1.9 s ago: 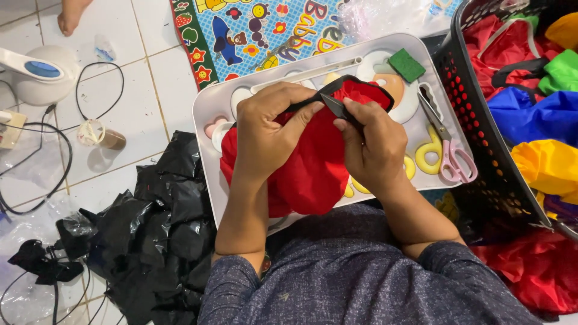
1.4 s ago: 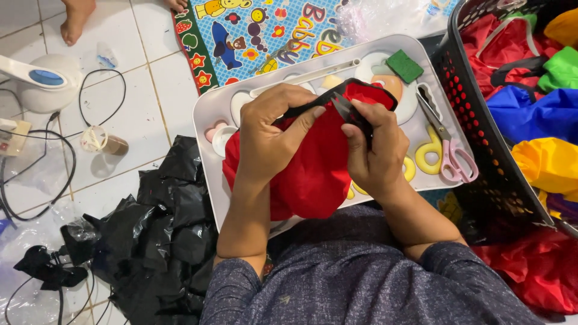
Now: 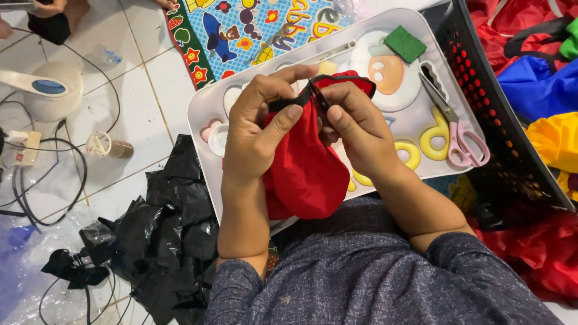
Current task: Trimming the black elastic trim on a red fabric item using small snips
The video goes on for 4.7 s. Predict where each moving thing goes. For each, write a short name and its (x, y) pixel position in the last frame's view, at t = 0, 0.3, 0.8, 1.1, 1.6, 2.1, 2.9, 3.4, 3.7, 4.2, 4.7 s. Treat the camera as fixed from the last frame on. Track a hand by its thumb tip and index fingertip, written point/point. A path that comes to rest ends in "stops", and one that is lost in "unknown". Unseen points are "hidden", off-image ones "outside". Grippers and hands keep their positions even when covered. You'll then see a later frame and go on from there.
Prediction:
red fabric item with black elastic trim: (303, 155) (303, 155) (303, 155) (303, 154) (300, 158) (299, 167) (295, 170) (293, 171) (292, 170) (291, 169) (288, 166)
small black thread snips: (322, 105) (329, 109) (322, 111) (330, 113) (334, 110) (328, 114) (346, 109) (333, 112) (329, 113) (328, 112) (325, 110)
right hand: (334, 112)/(321, 99) (327, 121)/(328, 98) (323, 124)/(324, 103) (328, 124)/(329, 105) (334, 121)/(334, 104) (326, 125)/(332, 104) (340, 122)/(349, 99) (331, 122)/(335, 100) (332, 121)/(331, 98) (332, 121)/(329, 98) (327, 120)/(325, 96)

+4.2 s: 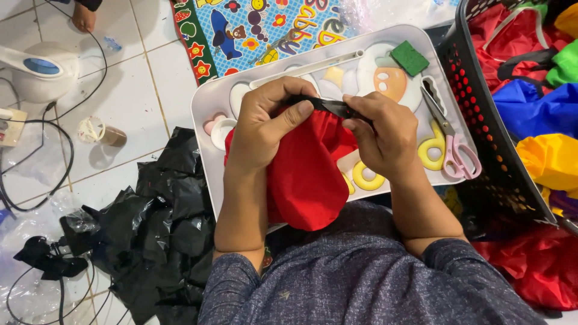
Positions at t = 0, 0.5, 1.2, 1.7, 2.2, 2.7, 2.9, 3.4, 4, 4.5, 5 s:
red fabric item with black elastic trim: (303, 162) (302, 160) (306, 159) (308, 159) (305, 159) (305, 154) (304, 154) (308, 154) (314, 156) (312, 157) (315, 153)
small black thread snips: (343, 109) (341, 107) (370, 109) (364, 109) (364, 104) (367, 98) (351, 106) (344, 109) (348, 112) (348, 114) (358, 112)
left hand: (310, 103)/(317, 99) (315, 102)/(320, 100) (314, 101)/(326, 99) (326, 109)/(313, 82) (332, 103)/(325, 83) (320, 95)/(315, 84) (320, 96)/(314, 84) (321, 98)/(319, 89) (321, 97)/(321, 99) (322, 98)/(320, 106) (323, 103)/(314, 101)
right hand: (347, 118)/(345, 95) (342, 117)/(343, 93) (350, 113)/(355, 88) (338, 116)/(346, 111) (338, 110)/(345, 104) (366, 110)/(362, 86) (343, 115)/(354, 93) (336, 120)/(344, 99) (342, 125)/(350, 105) (341, 124)/(348, 108) (353, 125)/(359, 106)

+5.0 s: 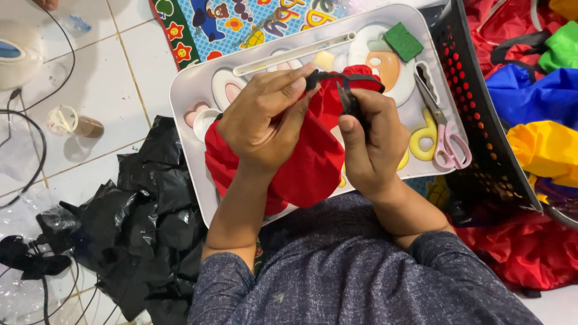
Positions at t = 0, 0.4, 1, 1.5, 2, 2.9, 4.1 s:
red fabric item with black elastic trim: (303, 147) (305, 141) (294, 152) (288, 157) (285, 156) (291, 150) (293, 151)
small black thread snips: (350, 102) (356, 92) (331, 93) (334, 98) (335, 96) (339, 100) (333, 96)
left hand: (312, 92)/(302, 91) (309, 85)/(290, 81) (304, 90)/(297, 78) (305, 99)/(303, 88) (308, 101)/(304, 88) (295, 86)/(288, 63) (305, 93)/(295, 76)
right hand: (344, 117)/(351, 95) (352, 106)/(353, 84) (328, 105)/(332, 74) (339, 107)/(335, 83) (337, 107)/(336, 85) (330, 110)/(339, 84) (327, 106)/(338, 84)

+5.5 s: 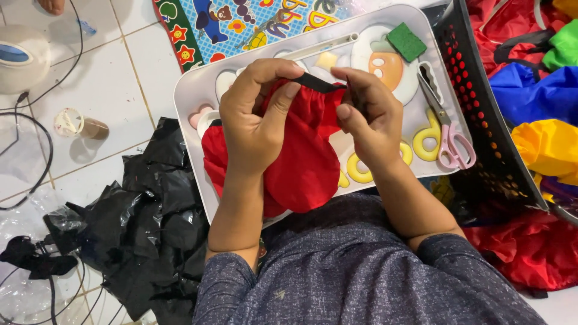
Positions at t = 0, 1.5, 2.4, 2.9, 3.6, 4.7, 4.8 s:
red fabric item with black elastic trim: (298, 147) (299, 155) (296, 154) (294, 157) (284, 144) (294, 154) (291, 154)
small black thread snips: (356, 97) (362, 86) (369, 83) (379, 90) (405, 77) (384, 104) (374, 106)
left hand: (299, 86)/(297, 74) (304, 109)/(324, 96) (311, 101)/(326, 91) (315, 113)/(317, 96) (270, 98)/(269, 97) (317, 94)/(313, 104) (311, 83)/(311, 107)
right hand: (339, 108)/(337, 72) (342, 99)/(334, 76) (374, 96)/(362, 68) (350, 93)/(361, 67) (378, 85)/(372, 82) (354, 104)/(356, 93) (349, 104)/(349, 96)

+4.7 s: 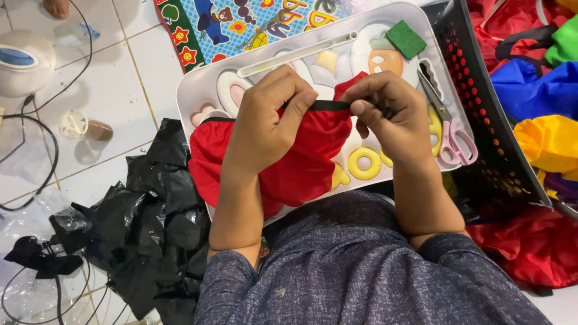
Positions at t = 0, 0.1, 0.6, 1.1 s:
red fabric item with black elastic trim: (294, 155) (291, 155) (287, 153) (283, 151)
small black thread snips: (383, 105) (373, 107) (396, 91) (397, 87)
left hand: (315, 96)/(311, 106) (308, 85)/(309, 108) (293, 90)/(295, 110) (281, 86)/(285, 110)
right hand: (353, 105)/(354, 94) (349, 105)/(348, 97) (363, 98)/(364, 91) (362, 94)/(362, 89)

